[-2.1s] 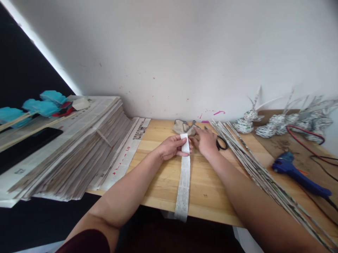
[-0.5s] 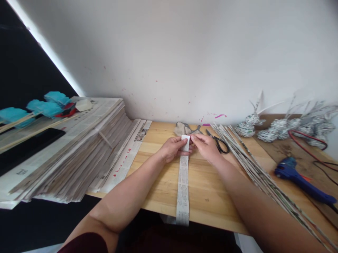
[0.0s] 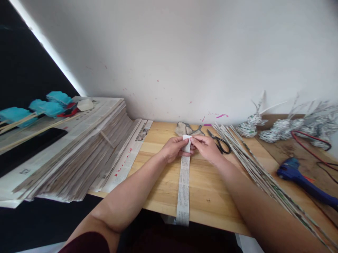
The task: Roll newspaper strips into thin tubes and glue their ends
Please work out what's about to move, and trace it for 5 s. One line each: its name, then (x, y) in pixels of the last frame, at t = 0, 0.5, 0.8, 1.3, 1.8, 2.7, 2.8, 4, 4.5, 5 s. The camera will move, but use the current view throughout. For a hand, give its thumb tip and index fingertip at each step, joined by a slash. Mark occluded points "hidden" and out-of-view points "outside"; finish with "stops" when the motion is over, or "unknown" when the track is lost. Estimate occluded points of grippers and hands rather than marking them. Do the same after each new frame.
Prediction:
left hand: (191, 139)/(193, 141) (193, 140)/(193, 143) (192, 139)/(194, 142) (192, 140)/(193, 143) (195, 142)/(194, 144) (195, 142)/(193, 144) (196, 143)/(194, 145) (200, 148)/(196, 151) stops
right hand: (190, 138)/(187, 143) (190, 138)/(186, 138) (190, 138)/(186, 137) (190, 139)/(187, 138) (191, 137)/(188, 138) (192, 137)/(189, 140) (191, 138)/(189, 141) (188, 137)/(195, 143) (189, 138)/(189, 141) (190, 138)/(190, 140)

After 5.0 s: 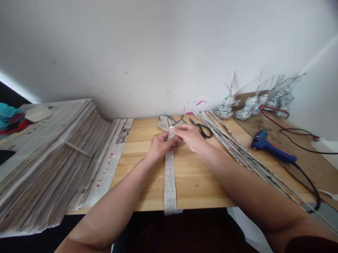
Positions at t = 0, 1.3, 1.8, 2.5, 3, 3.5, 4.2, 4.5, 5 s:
left hand: (181, 137)/(179, 139) (183, 142)/(181, 140) (184, 139)/(181, 144) (185, 141)/(184, 144) (185, 140)/(185, 145) (186, 142)/(186, 147) (186, 142)/(188, 147) (184, 140)/(186, 145) (181, 139)/(184, 142)
right hand: (170, 129)/(172, 132) (171, 128)/(175, 132) (170, 128)/(179, 133) (172, 130)/(176, 132) (174, 128)/(172, 134) (171, 133)/(179, 133) (174, 132)/(181, 133) (176, 124)/(176, 124) (177, 128)/(177, 130)

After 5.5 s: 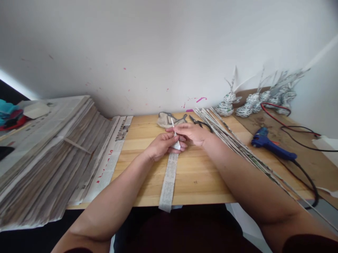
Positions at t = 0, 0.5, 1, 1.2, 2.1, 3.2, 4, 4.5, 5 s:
newspaper strip: (172, 164) (173, 165) (174, 164) (174, 163) (174, 162) (175, 160) (176, 159) (177, 156) (177, 154)
left hand: (181, 137)/(185, 139) (185, 140)/(188, 143) (186, 142)/(188, 145) (186, 141)/(188, 144) (186, 142)/(188, 147) (187, 145)/(188, 148) stops
right hand: (174, 129)/(168, 133) (171, 129)/(180, 131) (173, 126)/(180, 130) (173, 127)/(172, 132) (173, 130)/(174, 134) stops

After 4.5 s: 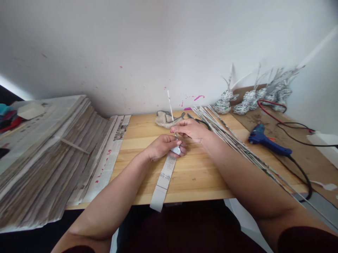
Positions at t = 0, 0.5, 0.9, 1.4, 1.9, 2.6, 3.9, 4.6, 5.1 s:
right hand: (170, 129)/(173, 131) (171, 129)/(171, 133) (170, 129)/(170, 133) (170, 127)/(176, 129) (171, 128)/(177, 131) (172, 125)/(178, 130) (175, 127)/(172, 133) (172, 129)/(175, 132) (175, 116)/(175, 126)

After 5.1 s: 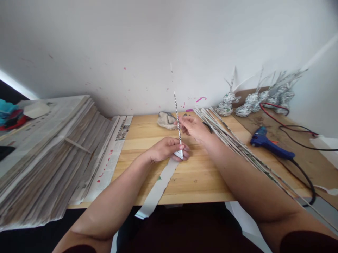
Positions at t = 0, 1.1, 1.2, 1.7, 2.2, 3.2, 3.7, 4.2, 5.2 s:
newspaper strip: (180, 153) (179, 151) (180, 152) (181, 151) (181, 150) (181, 145) (181, 142) (182, 140) (181, 130)
right hand: (177, 117)/(177, 127) (177, 129)/(173, 135) (177, 132)/(174, 135) (176, 129)/(175, 131) (176, 133)/(179, 135) (177, 129)/(175, 134) (176, 132)/(179, 135) (177, 131)/(179, 134) (178, 136)/(178, 138)

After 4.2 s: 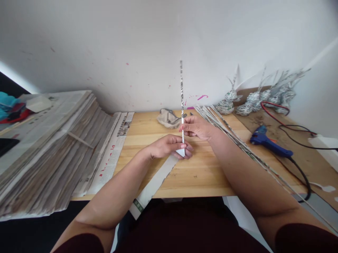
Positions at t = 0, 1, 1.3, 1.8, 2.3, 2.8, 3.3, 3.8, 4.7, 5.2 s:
newspaper strip: (183, 136) (182, 126) (182, 123) (182, 121) (182, 117) (183, 112) (183, 111) (184, 107) (205, 96) (208, 119)
left hand: (187, 146)/(192, 150) (188, 147)/(192, 151) (187, 146)/(192, 150) (187, 147)/(192, 150) (187, 148)/(192, 152) (187, 147)/(192, 151) (187, 151)/(192, 155) (187, 153)/(192, 156) (167, 129)/(169, 129) (169, 133)/(168, 135)
right hand: (179, 127)/(181, 130) (180, 132)/(179, 135) (179, 128)/(178, 131) (179, 133)/(180, 135) (180, 135)/(181, 136) (178, 133)/(177, 133) (182, 130)/(178, 133) (180, 129)/(183, 130) (179, 112)/(183, 119) (169, 134)/(170, 130)

